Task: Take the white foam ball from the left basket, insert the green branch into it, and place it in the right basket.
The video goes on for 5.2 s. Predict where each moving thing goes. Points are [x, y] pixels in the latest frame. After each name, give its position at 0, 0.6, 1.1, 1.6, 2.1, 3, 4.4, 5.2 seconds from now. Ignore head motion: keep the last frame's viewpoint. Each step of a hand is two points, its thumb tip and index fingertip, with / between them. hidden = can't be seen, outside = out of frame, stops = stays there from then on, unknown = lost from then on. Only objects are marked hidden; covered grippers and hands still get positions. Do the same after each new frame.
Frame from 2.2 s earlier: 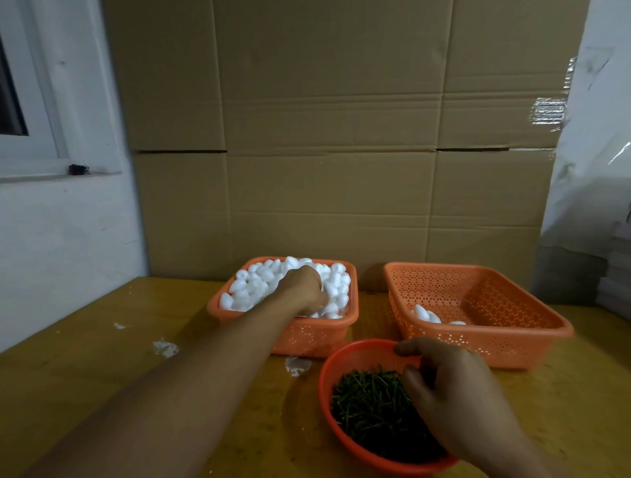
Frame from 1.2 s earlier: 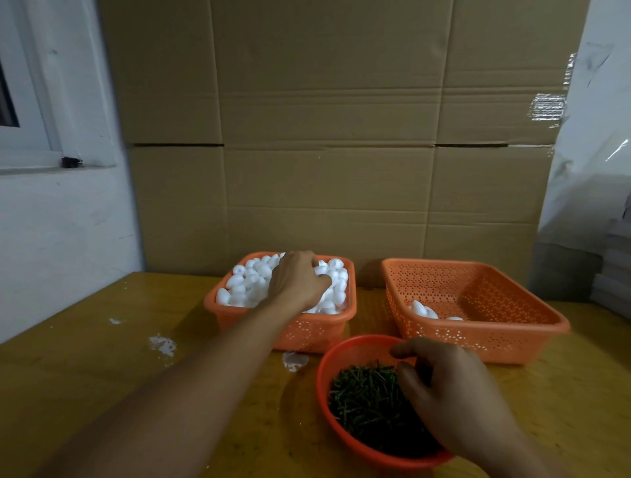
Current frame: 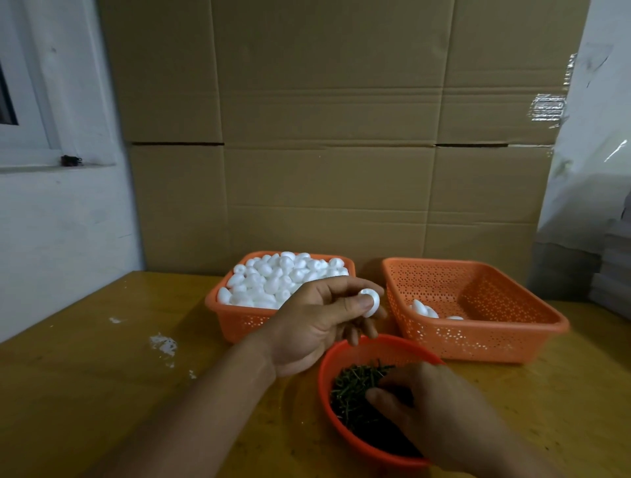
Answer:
white foam ball: [369, 302] [363, 295] [360, 296] [359, 296] [360, 298] [368, 310] [382, 315] [395, 297]
left hand: [373, 303]/[382, 296] [368, 281]/[370, 303] [364, 272]/[365, 304] [363, 272]/[368, 303] [365, 274]/[368, 306] [374, 283]/[366, 317] [396, 293]/[383, 320] [400, 310]/[404, 322]
right hand: [362, 388]/[379, 395] [381, 411]/[378, 412] [384, 405]/[397, 401] [388, 363]/[371, 364] [398, 335]/[384, 333] [400, 338]/[396, 330] [393, 336]/[391, 323] [399, 330]/[390, 322]

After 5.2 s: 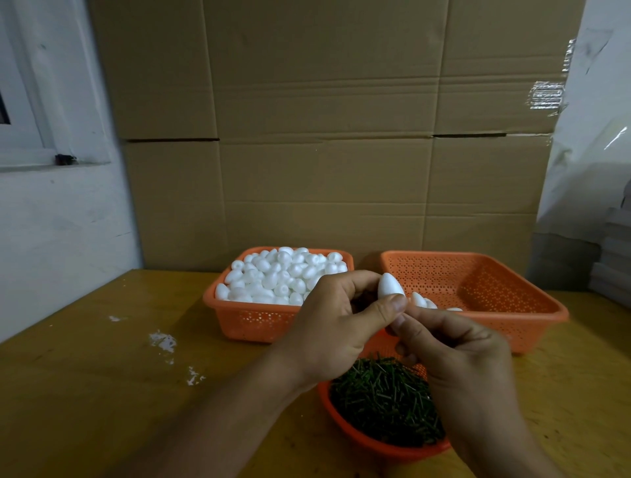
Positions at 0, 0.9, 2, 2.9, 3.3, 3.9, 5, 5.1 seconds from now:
white foam ball: hidden hidden hidden hidden hidden hidden [346, 293] [359, 307]
left hand: [396, 302]/[400, 313] [401, 300]/[404, 306] [429, 353]/[384, 383] [327, 296]/[333, 306] [276, 301]/[271, 293] [261, 300]/[263, 280] [348, 293]/[362, 282] [361, 301]/[374, 304]
right hand: [395, 322]/[386, 313] [404, 325]/[388, 310] [432, 303]/[453, 305] [378, 366]/[396, 374] [380, 364]/[381, 365] [381, 366]/[382, 367] [372, 390]/[378, 398] [365, 399]/[386, 405]

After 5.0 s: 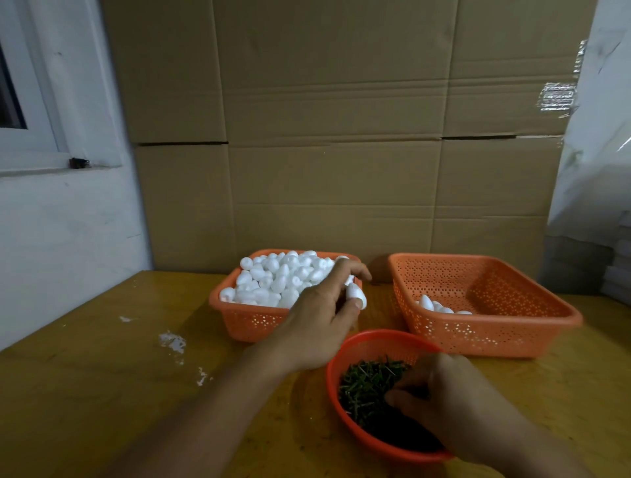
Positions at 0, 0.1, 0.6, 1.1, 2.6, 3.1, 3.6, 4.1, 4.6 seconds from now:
white foam ball: [356, 296] [369, 310] [385, 315] [379, 320] [370, 310] [369, 313] [379, 319] [387, 319] [403, 294]
left hand: [358, 296]/[372, 285] [371, 304]/[384, 306] [391, 322]/[400, 315] [382, 307]/[383, 312] [372, 279]/[373, 319] [375, 277]/[368, 325] [388, 280]/[380, 328] [397, 288]/[379, 318] [411, 305]/[413, 302]
right hand: [383, 393]/[389, 401] [375, 403]/[396, 409] [382, 410]/[384, 402] [386, 388]/[394, 390] [399, 337]/[387, 322] [395, 342]/[386, 331] [390, 340]/[386, 334] [393, 335]/[389, 332] [410, 323]/[403, 323]

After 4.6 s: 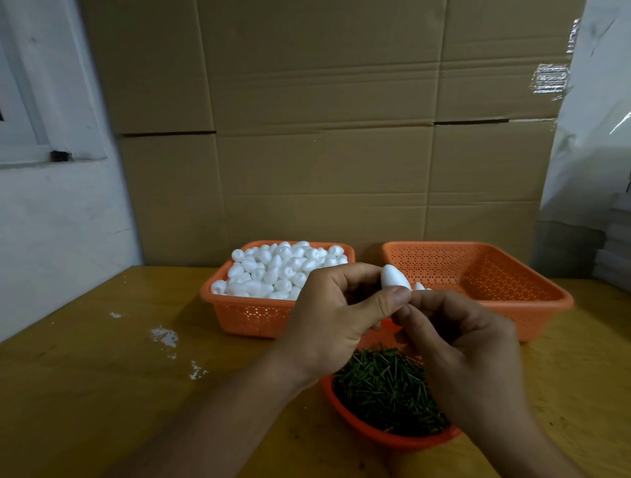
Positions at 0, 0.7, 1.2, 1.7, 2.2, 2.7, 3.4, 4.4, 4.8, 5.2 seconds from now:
white foam ball: [394, 280] [392, 281] [396, 275] [426, 254] [435, 285] hidden hidden hidden hidden hidden
left hand: [402, 291]/[405, 288] [405, 290]/[400, 302] [402, 283]/[405, 298] [414, 331]/[407, 309] [423, 348]/[417, 330] [413, 341]/[384, 348] [267, 273]/[278, 274] [285, 295]/[272, 279] [284, 298]/[281, 251] [291, 297]/[273, 260]
right hand: [401, 309]/[394, 310] [397, 313]/[385, 311] [400, 302]/[385, 307] [429, 265]/[436, 282] [433, 287]/[450, 288] [444, 287]/[451, 292] [410, 326]/[401, 315] [401, 341]/[393, 333] stops

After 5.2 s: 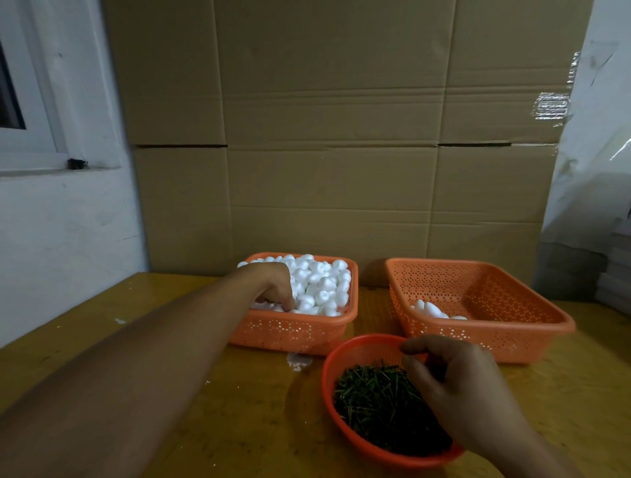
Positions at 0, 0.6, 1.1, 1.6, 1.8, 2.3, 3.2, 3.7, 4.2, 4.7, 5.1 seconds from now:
white foam ball: hidden hidden [330, 276] [358, 310] [374, 310] [359, 292] [365, 316] [371, 321] [379, 325] [383, 327] [392, 320]
left hand: [294, 309]/[277, 272] [305, 285]/[293, 274] [328, 277]/[338, 278] [361, 298]/[361, 309] [379, 315]/[369, 303] [359, 280]/[377, 290] [380, 283]/[365, 328] [388, 284]/[371, 336] [393, 291]/[384, 338] [400, 291]/[387, 343] [405, 286]/[403, 317]
right hand: [403, 361]/[395, 354] [405, 359]/[397, 349] [395, 376]/[385, 372] [377, 389]/[384, 386] [366, 409]/[384, 399] [376, 406]/[373, 396] [405, 337]/[395, 329] [399, 342]/[389, 339] [397, 340]/[385, 328] [398, 341]/[386, 320] [400, 334]/[390, 327]

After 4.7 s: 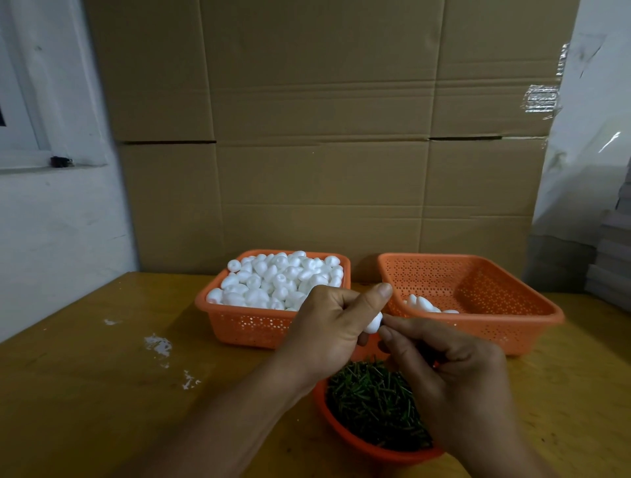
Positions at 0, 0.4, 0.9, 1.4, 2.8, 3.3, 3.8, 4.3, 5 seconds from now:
white foam ball: [373, 322] [381, 315] [394, 292] [392, 292] hidden hidden hidden hidden hidden
left hand: [390, 286]/[377, 339] [394, 281]/[393, 312] [394, 304]/[401, 308] [391, 304]/[402, 312] [416, 357]/[398, 364] [400, 337]/[369, 354] [290, 277]/[305, 272] [313, 305]/[309, 294] [308, 277]/[307, 269]
right hand: [388, 337]/[375, 315] [390, 330]/[380, 322] [403, 324]/[389, 313] [397, 326]/[385, 319] [436, 302]/[456, 302] [420, 295]/[428, 318] [389, 356]/[394, 362] [389, 362]/[398, 371] [383, 375]/[385, 380]

